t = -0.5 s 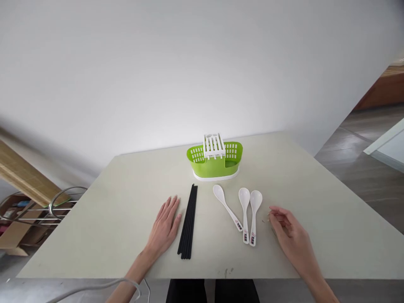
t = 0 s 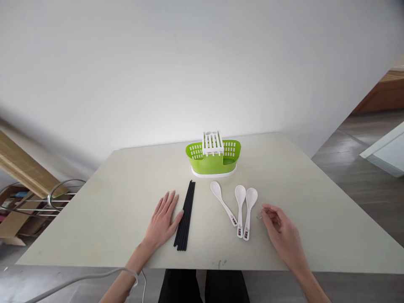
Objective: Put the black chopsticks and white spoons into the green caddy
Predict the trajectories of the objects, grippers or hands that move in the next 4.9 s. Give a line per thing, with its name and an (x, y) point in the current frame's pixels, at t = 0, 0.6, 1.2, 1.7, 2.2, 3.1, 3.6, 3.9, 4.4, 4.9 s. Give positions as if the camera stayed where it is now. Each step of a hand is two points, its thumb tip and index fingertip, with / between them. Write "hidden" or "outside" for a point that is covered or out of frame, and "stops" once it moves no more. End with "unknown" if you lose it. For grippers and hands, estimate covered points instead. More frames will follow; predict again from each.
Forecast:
pair of black chopsticks: (184, 213) (180, 216) (170, 221) (157, 212) (155, 207) (166, 220) (169, 224) (168, 221) (165, 205) (186, 127)
left hand: (181, 214)/(180, 195) (181, 217)/(179, 197) (172, 222)/(173, 206) (151, 217)/(155, 220) (147, 213)/(151, 215) (166, 227)/(173, 230) (168, 232)/(175, 238) (167, 231)/(173, 235) (164, 223)/(170, 227) (157, 207)/(163, 214)
right hand: (264, 213)/(262, 210) (262, 213)/(264, 209) (243, 184)/(239, 171) (229, 180)/(224, 169) (272, 127)/(283, 109) (163, 194)/(165, 204) (165, 200)/(168, 209) (165, 196)/(171, 206) (154, 185)/(172, 192) (184, 111)/(194, 122)

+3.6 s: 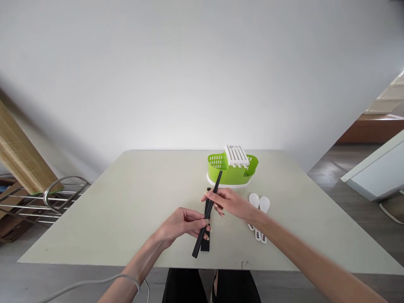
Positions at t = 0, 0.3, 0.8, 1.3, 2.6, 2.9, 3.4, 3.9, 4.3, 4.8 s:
pair of black chopsticks: (207, 215) (206, 213) (202, 199) (227, 133) (217, 152) stops
pair of black chopsticks: (208, 234) (208, 234) (208, 234) (208, 234) (208, 234) (208, 234) (208, 234) (208, 234) (208, 234) (210, 220)
left hand: (210, 221)/(210, 230) (209, 220)/(207, 227) (198, 215)/(199, 222) (182, 204)/(184, 212) stops
right hand: (207, 192)/(201, 203) (206, 189)/(204, 200) (202, 177)/(210, 186) (227, 120)/(232, 130) (220, 139)/(221, 138) (235, 137)/(234, 130) (227, 150)/(225, 147) (208, 207)/(210, 205) (210, 207)/(211, 207) (206, 206)/(210, 202)

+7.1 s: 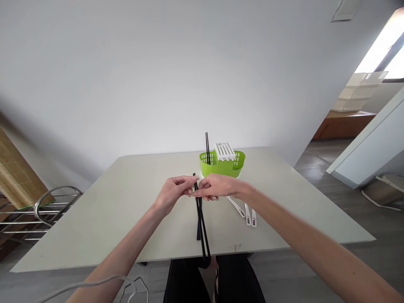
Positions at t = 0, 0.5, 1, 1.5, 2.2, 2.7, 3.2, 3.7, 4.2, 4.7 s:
pair of black chopsticks: (201, 215) (192, 185) (193, 174) (199, 172) (190, 140) (203, 151) stops
pair of black chopsticks: (199, 221) (199, 221) (199, 221) (199, 221) (199, 221) (199, 221) (199, 221) (182, 207) (187, 188) (208, 190)
left hand: (199, 179)/(195, 188) (175, 156)/(174, 160) (183, 164)/(181, 173) (193, 162)/(193, 169) (190, 132)/(187, 139) (207, 147)/(200, 150) (197, 156)/(193, 161) (189, 198)/(190, 199) (191, 179)/(188, 182) (205, 180)/(205, 181)
right hand: (190, 199)/(204, 199) (195, 203)/(203, 206) (205, 186)/(211, 195) (211, 181)/(214, 193) (271, 190)/(269, 201) (269, 193)/(269, 203) (269, 194)/(269, 203) (269, 196)/(268, 203) (258, 192)/(255, 199) (217, 201)/(208, 209)

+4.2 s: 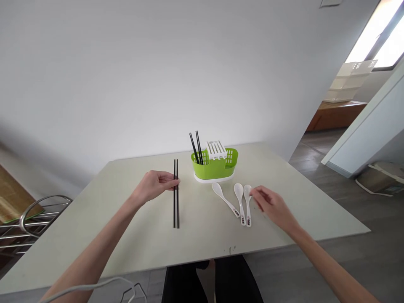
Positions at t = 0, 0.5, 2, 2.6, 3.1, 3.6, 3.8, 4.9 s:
pair of black chopsticks: (176, 194) (198, 195) (185, 148) (190, 152) stops
white plastic spoon: (225, 200) (225, 200) (225, 200) (225, 200) (225, 200) (217, 202) (211, 207) (182, 150)
left hand: (180, 183)/(178, 186) (194, 184)/(195, 185) (183, 141)/(179, 145) (193, 151)/(187, 154) (174, 179)/(176, 188) (172, 196)/(173, 205) (176, 197)/(177, 205) (165, 149)/(172, 145)
right hand: (250, 192)/(249, 199) (207, 207)/(199, 214) (265, 196)/(262, 198) (264, 196)/(261, 198) (232, 198)/(229, 194) (218, 201)/(214, 198) (210, 203)/(210, 204) (263, 189)/(259, 184)

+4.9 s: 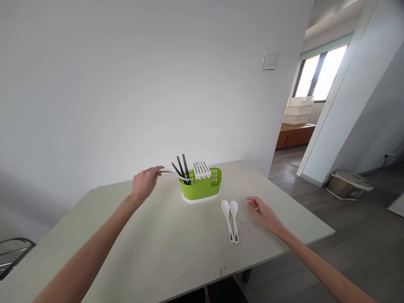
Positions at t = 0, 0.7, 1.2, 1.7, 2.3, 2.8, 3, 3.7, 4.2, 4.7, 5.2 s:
white plastic spoon: (173, 173) (180, 181) (183, 181) stops
white plastic spoon: (235, 221) (235, 221) (235, 221) (234, 224) (238, 220) (201, 237) (193, 226) (194, 203) (175, 175) (184, 179) (188, 184)
left hand: (157, 173)/(163, 169) (170, 179)/(178, 177) (166, 183)/(170, 174) (154, 212)/(154, 207) (155, 216)/(157, 215) (209, 227)/(208, 238) (197, 215)/(194, 229) (184, 201)/(187, 203) (160, 180)/(168, 174) (177, 180)/(187, 178) (181, 188)/(184, 178)
right hand: (248, 204)/(245, 200) (240, 200)/(237, 200) (231, 206)/(231, 205) (231, 205)/(231, 209) (232, 199)/(234, 204) (192, 203)/(194, 209) (193, 210)/(193, 199) (210, 213)/(208, 218) (247, 206)/(246, 203) (247, 208)/(246, 206) (247, 209)/(245, 209)

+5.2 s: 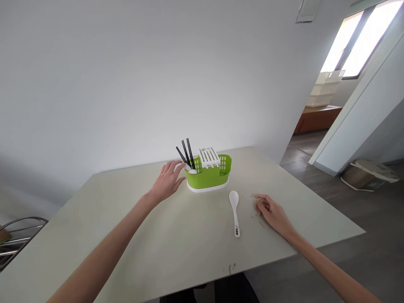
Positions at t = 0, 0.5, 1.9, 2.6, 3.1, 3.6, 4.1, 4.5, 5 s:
white plastic spoon: (235, 213) (235, 213) (235, 220) (216, 172) (200, 164) (196, 171) stops
left hand: (184, 176)/(187, 165) (165, 204)/(166, 202) (161, 202)/(147, 188) (164, 197)/(167, 194) (189, 187)/(197, 172) (185, 188)/(193, 171) (180, 189)/(181, 172) (160, 202)/(163, 199) (161, 205)/(165, 203)
right hand: (258, 201)/(255, 199) (236, 202)/(239, 195) (228, 208)/(234, 209) (216, 163)/(223, 167) (201, 162)/(200, 162) (200, 169)/(196, 169) (197, 177)/(195, 171) (222, 182)/(215, 168) (226, 190)/(222, 175)

